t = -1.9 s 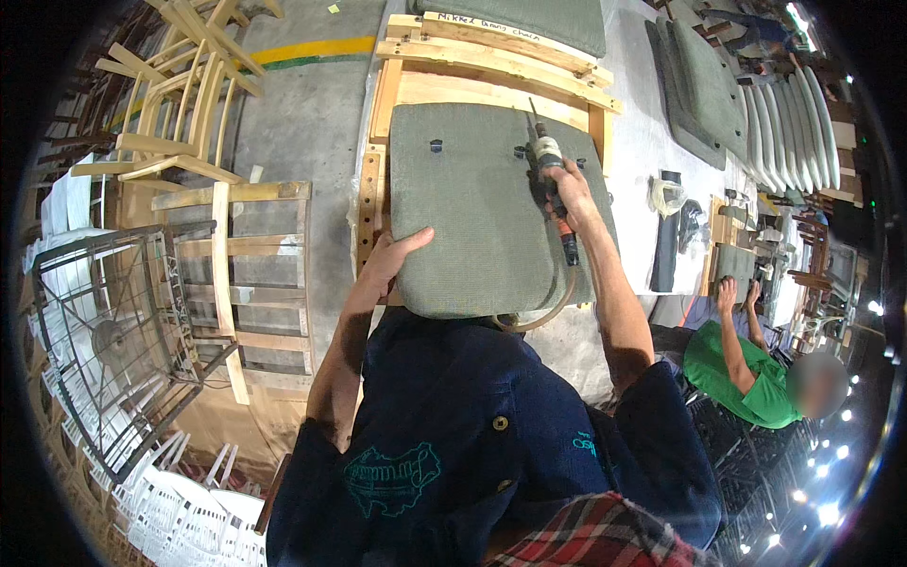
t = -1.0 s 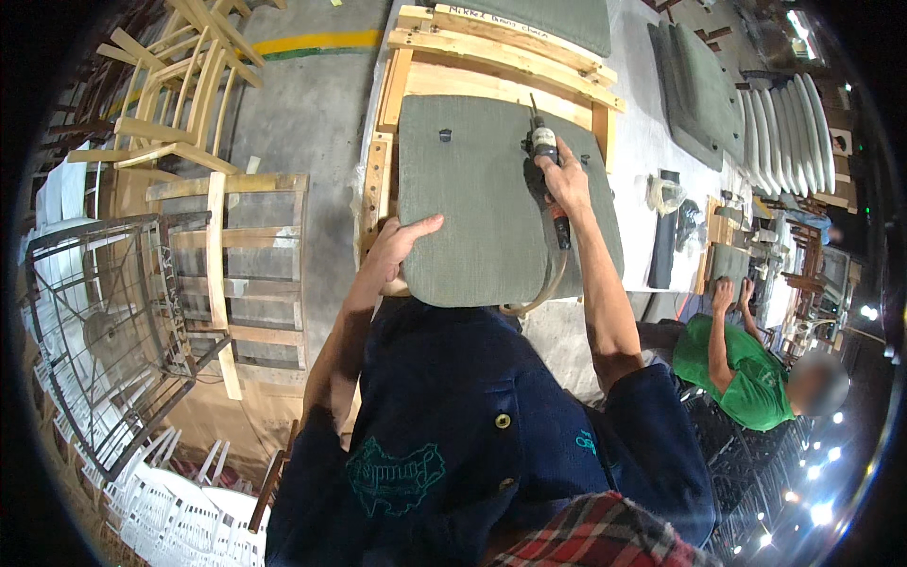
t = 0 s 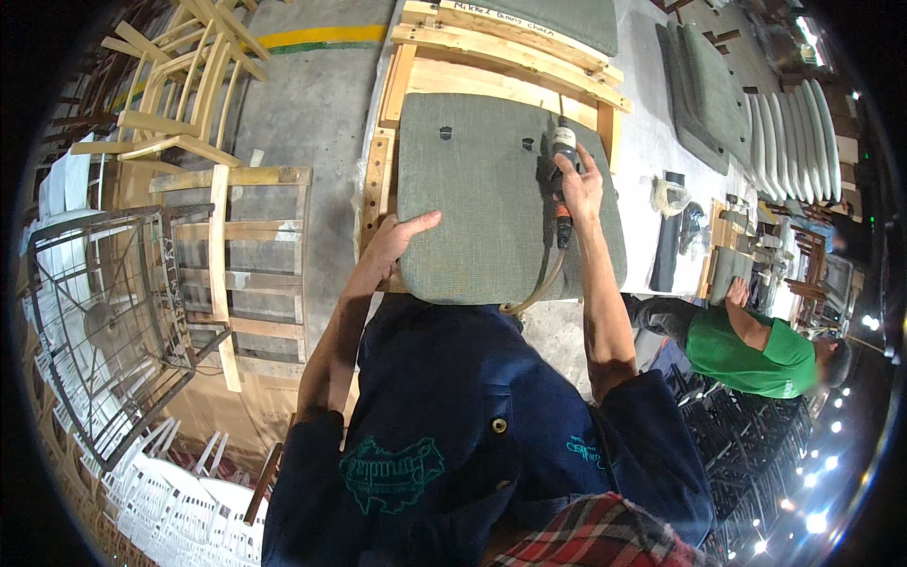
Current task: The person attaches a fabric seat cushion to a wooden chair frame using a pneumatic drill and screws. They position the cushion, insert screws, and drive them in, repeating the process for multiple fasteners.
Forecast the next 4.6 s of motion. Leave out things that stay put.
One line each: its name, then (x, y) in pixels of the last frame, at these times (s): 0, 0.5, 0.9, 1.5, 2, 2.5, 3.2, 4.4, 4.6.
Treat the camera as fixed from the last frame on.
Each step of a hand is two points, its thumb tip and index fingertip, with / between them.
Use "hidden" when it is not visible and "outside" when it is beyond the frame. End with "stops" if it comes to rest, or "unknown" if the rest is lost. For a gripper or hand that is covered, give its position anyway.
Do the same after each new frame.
pneumatic drill: (564, 167) (547, 167) (585, 146) (637, 183) (656, 249) (663, 199) (665, 211) stops
left hand: (438, 217)/(433, 214) (436, 217)/(421, 217) (432, 217)/(417, 221) (421, 214)/(418, 217) (423, 210)/(422, 218) (419, 209)/(425, 216) (415, 218)/(414, 222) (447, 135)/(414, 117) (454, 138)/(433, 130)
right hand: (559, 158)/(578, 146) (541, 161)/(558, 145) (574, 139)/(595, 127) (628, 183)/(641, 166) (648, 257)/(653, 234) (658, 209)/(654, 193) (517, 140)/(539, 145) (581, 152)/(588, 161) (582, 154)/(591, 162)

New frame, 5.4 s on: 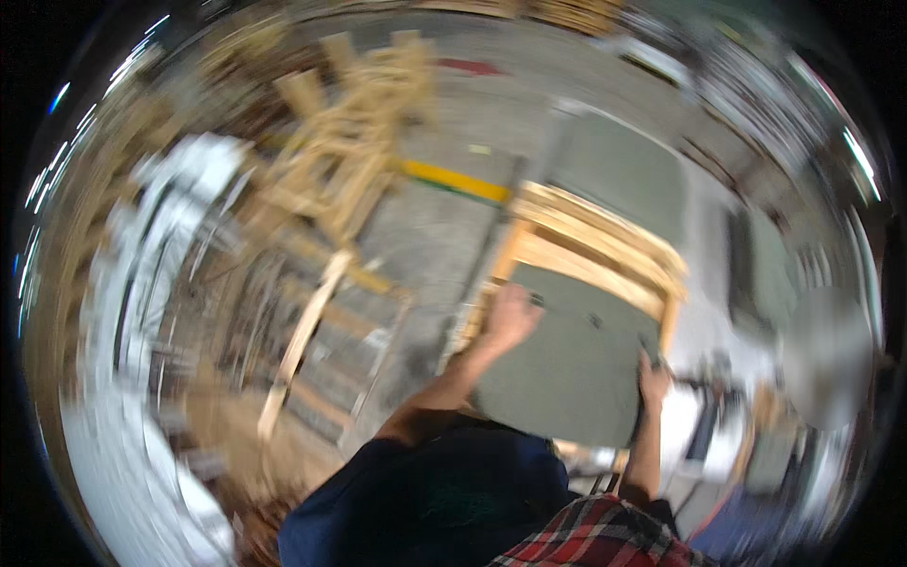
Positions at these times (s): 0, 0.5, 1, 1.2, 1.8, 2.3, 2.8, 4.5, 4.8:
green seat cushion with three clips: (563, 357) (578, 383) (753, 310) (820, 275) (781, 269) stops
green seat cushion: (618, 173) (618, 173) (618, 173) (618, 173) (618, 173) (618, 173) (625, 185) (603, 238) (610, 296)
left hand: (542, 311)/(528, 295) (493, 342)/(493, 344) (527, 197)/(508, 181) (795, 51)/(751, 10) (490, 264)/(467, 243) (498, 384)/(478, 370) (543, 319)/(537, 288) (538, 257)/(572, 274) (538, 213)/(553, 227)
right hand: (648, 358)/(663, 359) (648, 420)/(651, 446) (800, 430)/(796, 410) (864, 405)/(856, 380) (782, 301)/(771, 306) (749, 258)/(757, 262) (681, 223)/(690, 236) (666, 321)/(687, 314) (627, 407)/(645, 381)

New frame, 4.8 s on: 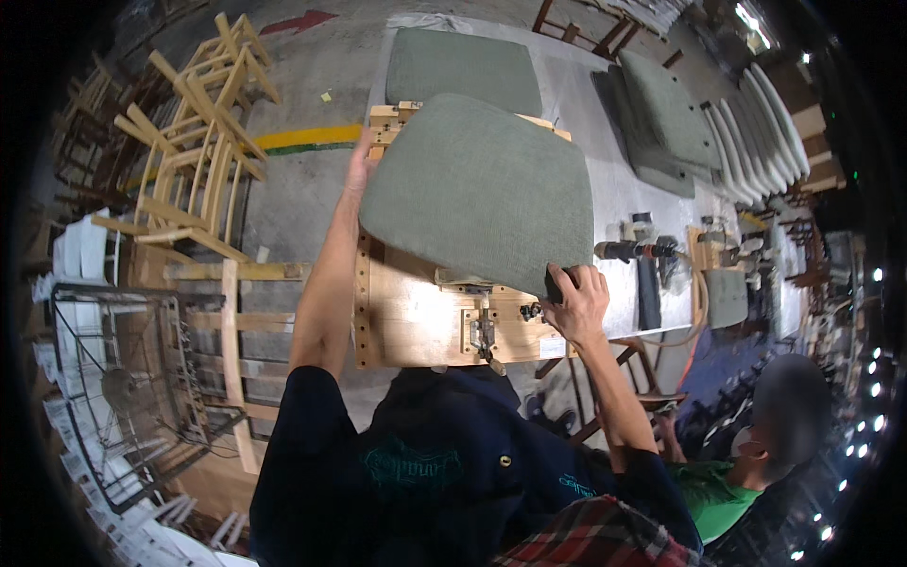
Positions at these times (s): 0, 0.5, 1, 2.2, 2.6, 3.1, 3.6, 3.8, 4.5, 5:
green seat cushion: (482, 191) (480, 225) (448, 283) (476, 229) (473, 226) (473, 220) (472, 224) (475, 224) (473, 222) (461, 218)
left hand: (374, 137)/(399, 145) (426, 229)/(389, 218) (419, 332)/(435, 321) (449, 306)/(423, 281) (443, 298)/(420, 280) (439, 290)/(424, 288) (442, 288)/(427, 286) (447, 288)/(431, 288) (453, 286)/(438, 297) (450, 283)/(422, 272)
right hand: (547, 297)/(554, 265) (574, 290)/(570, 293) (555, 220)/(557, 224) (568, 263)/(558, 264) (549, 266)/(576, 270) (468, 272)/(495, 242) (465, 291)/(487, 236) (510, 276)/(546, 249) (524, 285)/(525, 292) (516, 263)/(539, 237)

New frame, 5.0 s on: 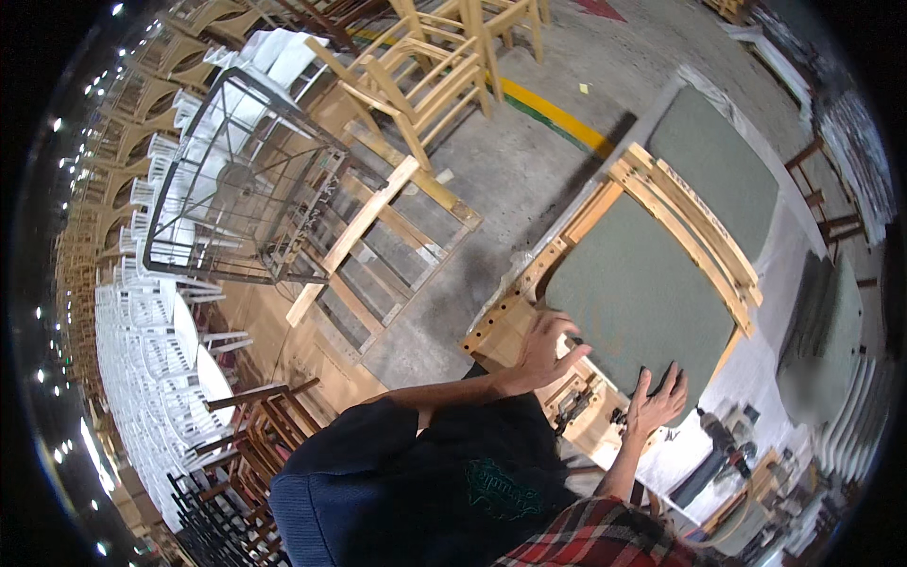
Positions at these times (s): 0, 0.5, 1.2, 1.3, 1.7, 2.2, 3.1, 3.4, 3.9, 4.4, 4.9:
metal toggle clamp: (572, 405) (572, 405) (572, 405) (572, 405) (572, 405) (572, 405) (572, 405) (572, 405) (579, 397) (581, 398) (585, 384)
left hand: (591, 349)/(578, 320) (615, 326)/(618, 289) (588, 346)/(573, 331) (588, 346)/(572, 332) (620, 338)/(625, 302) (619, 334)/(631, 287) (636, 368)/(654, 322) (634, 359)/(653, 315) stops
right hand: (646, 374)/(679, 369) (650, 362)/(684, 355) (641, 399)/(629, 400) (637, 397)/(634, 396) (662, 370)/(687, 365) (651, 349)/(680, 335) (661, 347)/(681, 342) (569, 418)/(593, 410) (582, 389)/(606, 386) (584, 395)/(598, 388) (595, 369)/(630, 369)

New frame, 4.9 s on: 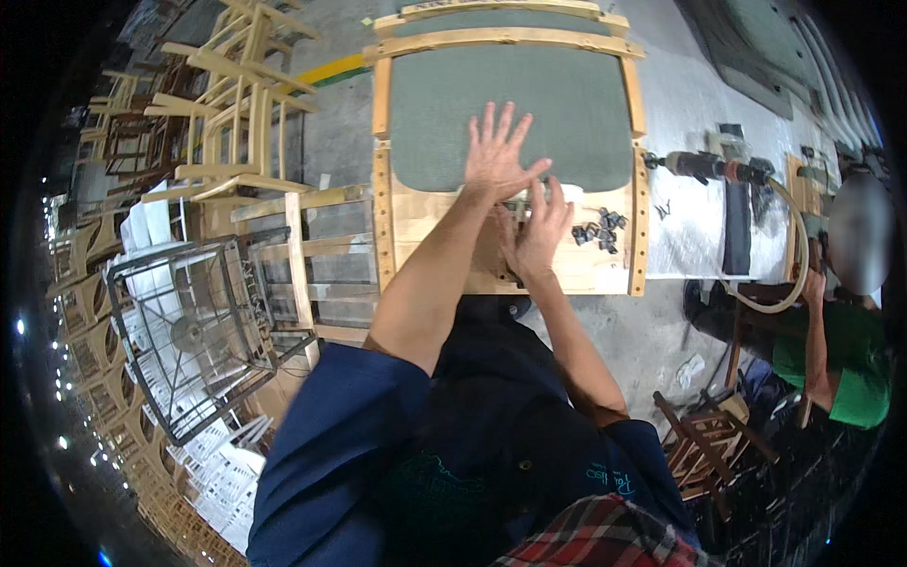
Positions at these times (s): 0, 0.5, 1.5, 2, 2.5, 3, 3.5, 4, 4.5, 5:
small black clip: hidden hidden hidden (583, 230) (546, 128) stops
small black clip: hidden hidden hidden hidden (535, 140) (505, 145) stops
small black screws: (662, 210) (662, 210) (662, 210) (662, 210) (662, 210) (662, 210) (664, 213) (659, 213) (673, 216) (623, 167)
left hand: (551, 168)/(531, 118) (551, 152)/(537, 99) (480, 139)/(441, 107) stops
right hand: (509, 214)/(539, 185) (615, 289)/(635, 276) (583, 239)/(580, 224) (587, 236)/(586, 223) (560, 150)/(568, 129) (667, 226)/(670, 216) (660, 216)/(664, 207) (658, 213)/(664, 213) (673, 212)/(671, 214) (625, 165)/(623, 162)

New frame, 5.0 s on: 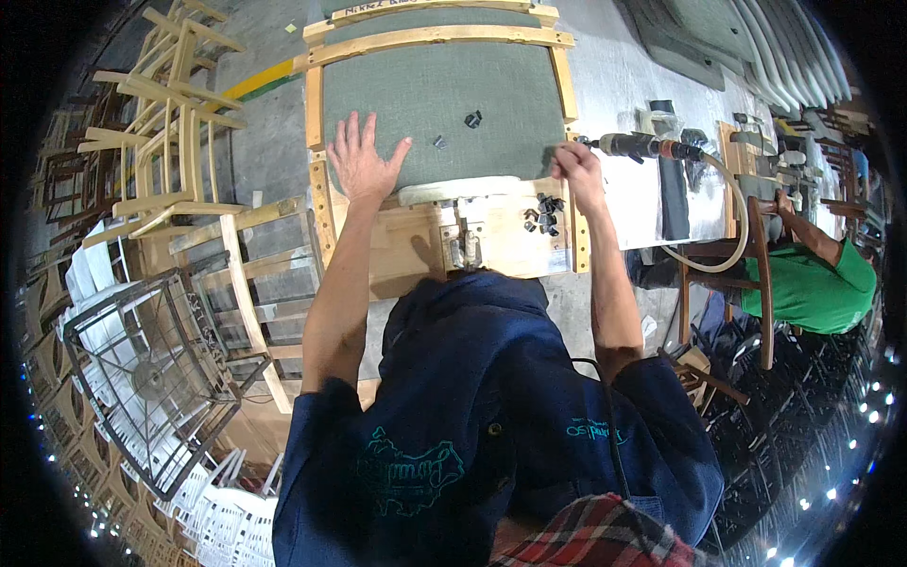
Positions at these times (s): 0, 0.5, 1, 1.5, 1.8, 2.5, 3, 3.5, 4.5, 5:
small black clip: (475, 118) (475, 118) (475, 118) (475, 118) (475, 118) (478, 119) (456, 65) (458, 65) (457, 62) (450, 58)
small black screws: (558, 153) (494, 96) (494, 96) (494, 96) (494, 96) (494, 96) (494, 96) (494, 96) (494, 96) hidden
right hand: (559, 150)/(556, 147) (529, 126)/(521, 116) (509, 119)/(514, 117) (604, 193)/(608, 192) (591, 183)/(593, 178) (480, 129)/(486, 120) (465, 65)/(467, 59) (473, 66)/(470, 61) (468, 63)/(473, 60) (455, 58)/(459, 51)

